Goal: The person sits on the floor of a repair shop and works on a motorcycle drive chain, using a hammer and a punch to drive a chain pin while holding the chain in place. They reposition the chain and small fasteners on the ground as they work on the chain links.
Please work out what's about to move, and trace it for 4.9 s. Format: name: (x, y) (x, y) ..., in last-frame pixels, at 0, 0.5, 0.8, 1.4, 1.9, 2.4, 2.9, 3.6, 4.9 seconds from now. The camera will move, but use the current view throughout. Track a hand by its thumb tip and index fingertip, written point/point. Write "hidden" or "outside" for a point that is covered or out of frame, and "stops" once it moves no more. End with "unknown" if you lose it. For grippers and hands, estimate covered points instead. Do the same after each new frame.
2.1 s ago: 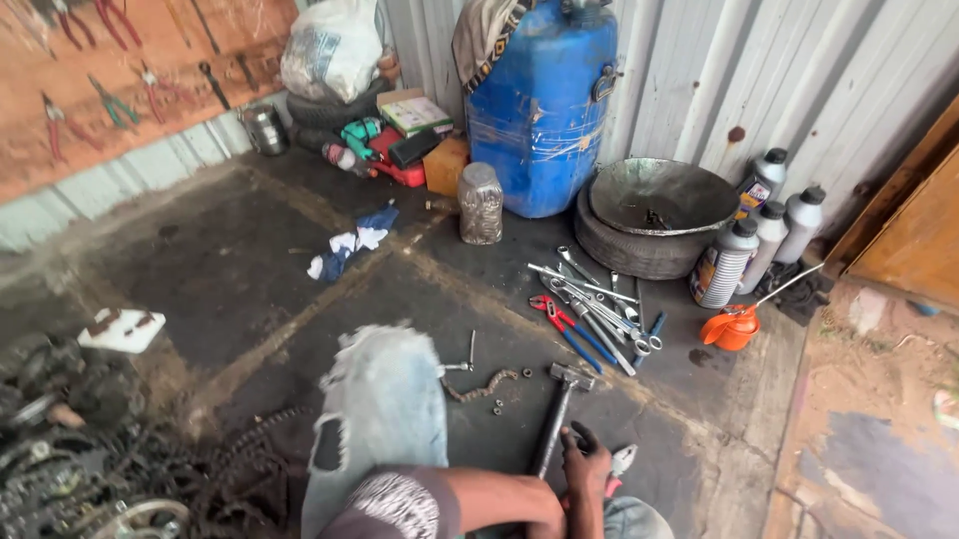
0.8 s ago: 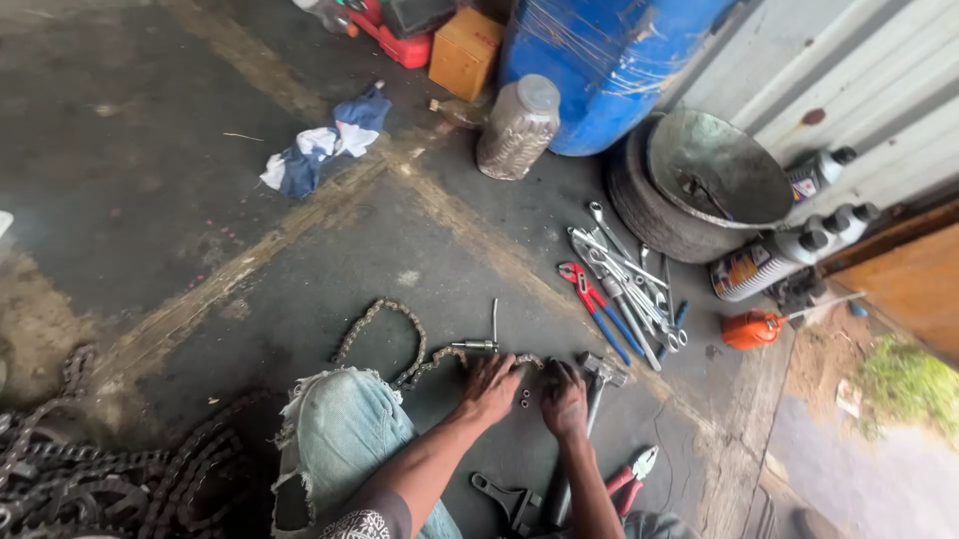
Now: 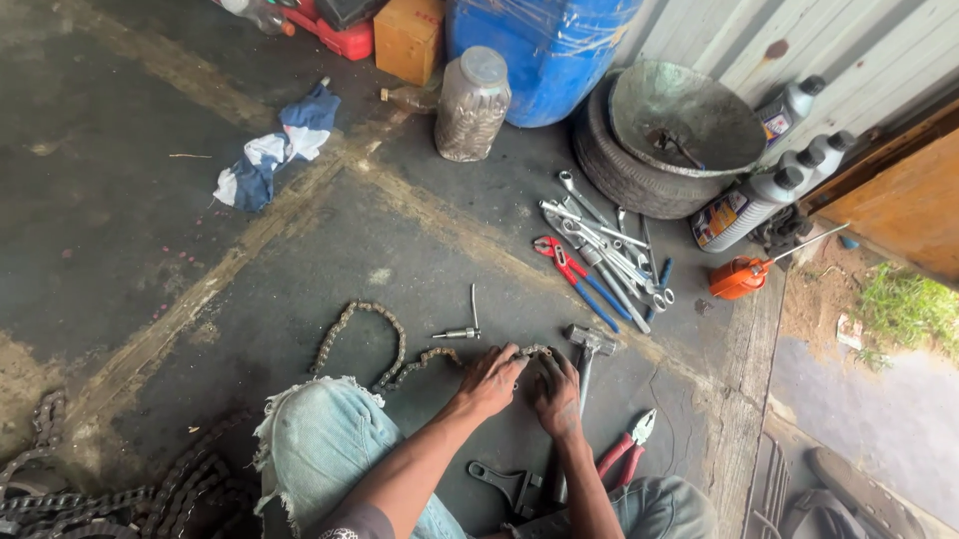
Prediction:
metal punch tool with thin side handle: (468, 328) (468, 328) (468, 328) (468, 328) (478, 321) (502, 314) (532, 323) (543, 326) (556, 331)
left hand: (509, 377)/(523, 359) (503, 372)/(517, 357) (504, 368)/(516, 356) (504, 368)/(520, 356) (466, 345)/(470, 324) (499, 323)/(497, 312) (536, 334)/(534, 329) (544, 340)/(546, 328) (551, 343)/(547, 327)

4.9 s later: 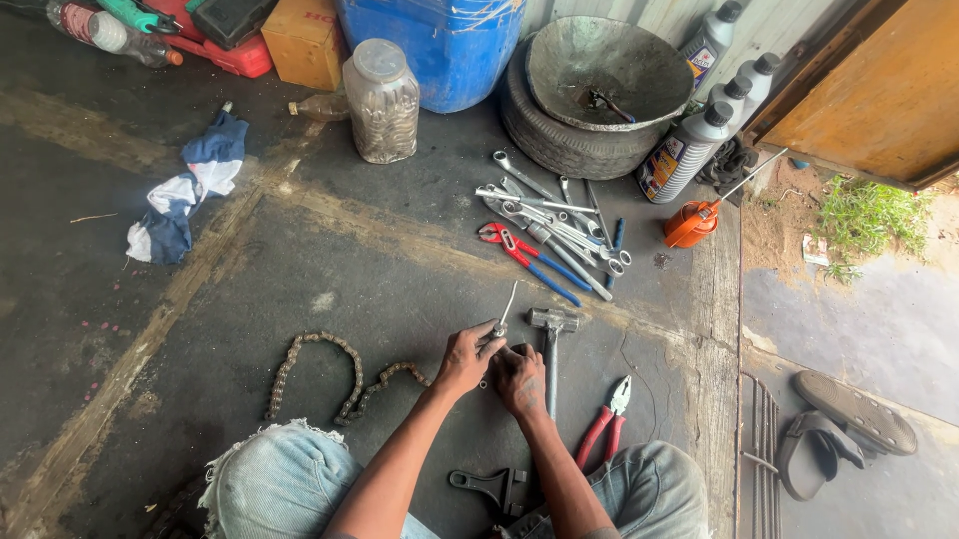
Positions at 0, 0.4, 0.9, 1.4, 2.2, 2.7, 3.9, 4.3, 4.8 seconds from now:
steel hammer: (551, 368) (551, 368) (551, 368) (550, 364) (563, 373) (530, 378) stops
left hand: (504, 339)/(499, 322) (507, 345)/(500, 325) (506, 346)/(499, 327) (505, 347)/(501, 330) (508, 349)/(501, 340) stops
right hand: (499, 359)/(497, 345) (501, 363)/(501, 359) (501, 363)/(502, 359) (530, 368)/(548, 349) (542, 403)/(547, 401) (513, 415)/(545, 369) stops

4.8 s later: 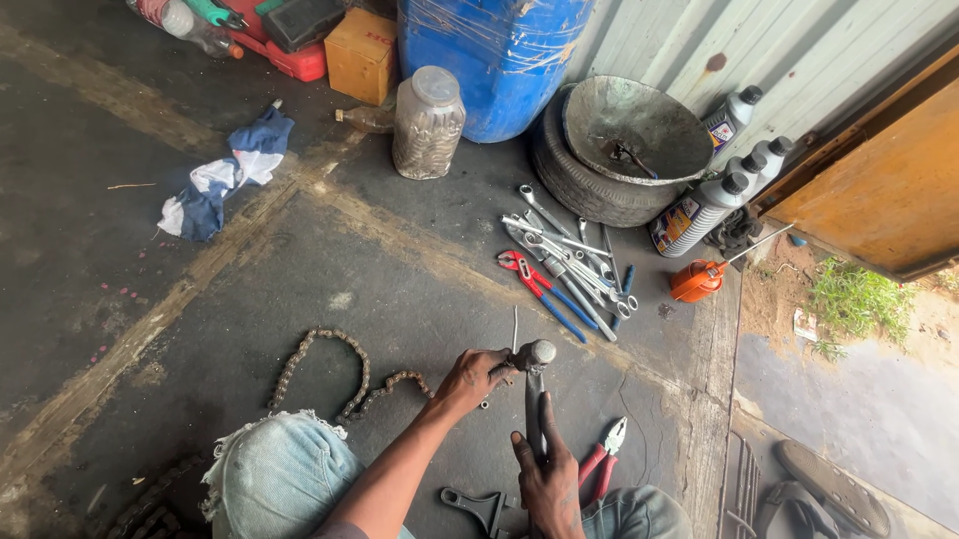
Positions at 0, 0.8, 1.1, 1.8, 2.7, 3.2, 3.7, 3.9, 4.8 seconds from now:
right hand: (516, 437)/(551, 399) (522, 441)/(559, 415) (523, 444)/(559, 417) (523, 445)/(559, 417) (520, 446)/(555, 417) (517, 438)/(553, 407) (511, 438)/(545, 399) stops

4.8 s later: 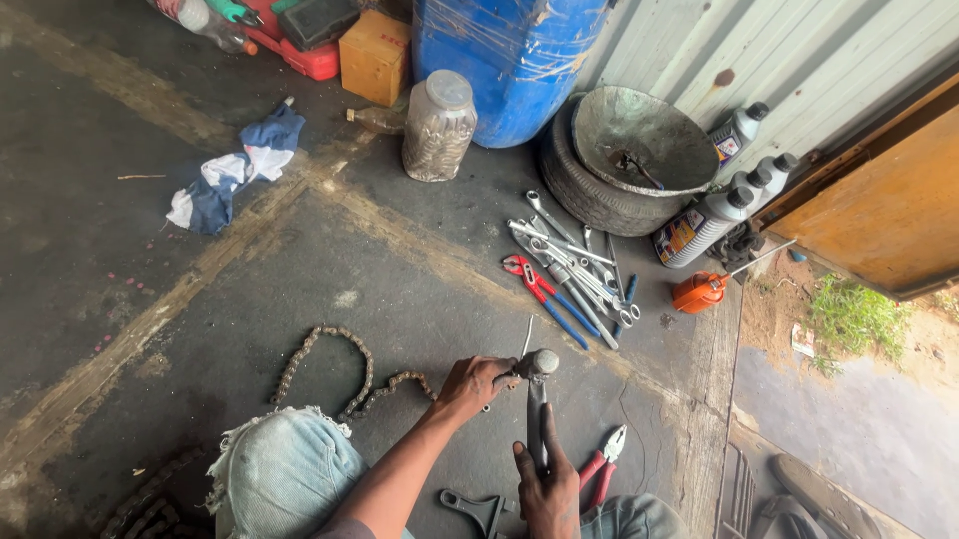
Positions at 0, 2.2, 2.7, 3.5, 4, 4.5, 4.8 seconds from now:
rusty motorcycle drive chain: (361, 401) (361, 401) (361, 401) (361, 401) (381, 381) stops
metal punch tool with thin side handle: (524, 350) hidden hidden (490, 359) (495, 344) (493, 336) (488, 331)
steel hammer: (536, 407) hidden hidden (582, 441) stops

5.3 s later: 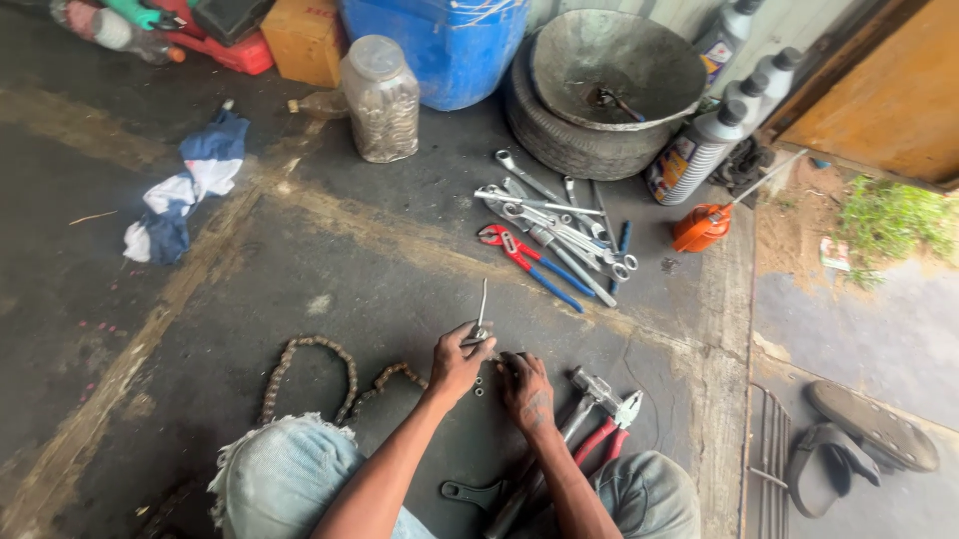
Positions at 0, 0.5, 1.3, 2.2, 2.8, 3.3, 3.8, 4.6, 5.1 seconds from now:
metal punch tool with thin side handle: (478, 329) (481, 331) (487, 332) (489, 335) (489, 336) (491, 335) (489, 337) (492, 339) (496, 340)

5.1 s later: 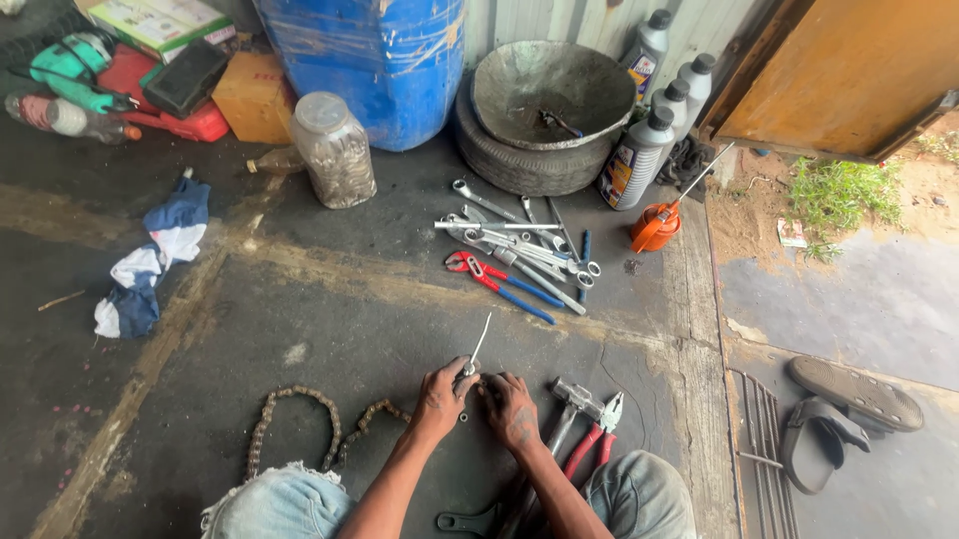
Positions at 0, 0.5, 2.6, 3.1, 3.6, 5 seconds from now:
steel hammer: (557, 434) (555, 431) hidden hidden (535, 411) (537, 437)
right hand: (482, 390)/(486, 379) (521, 431)/(570, 413) unknown

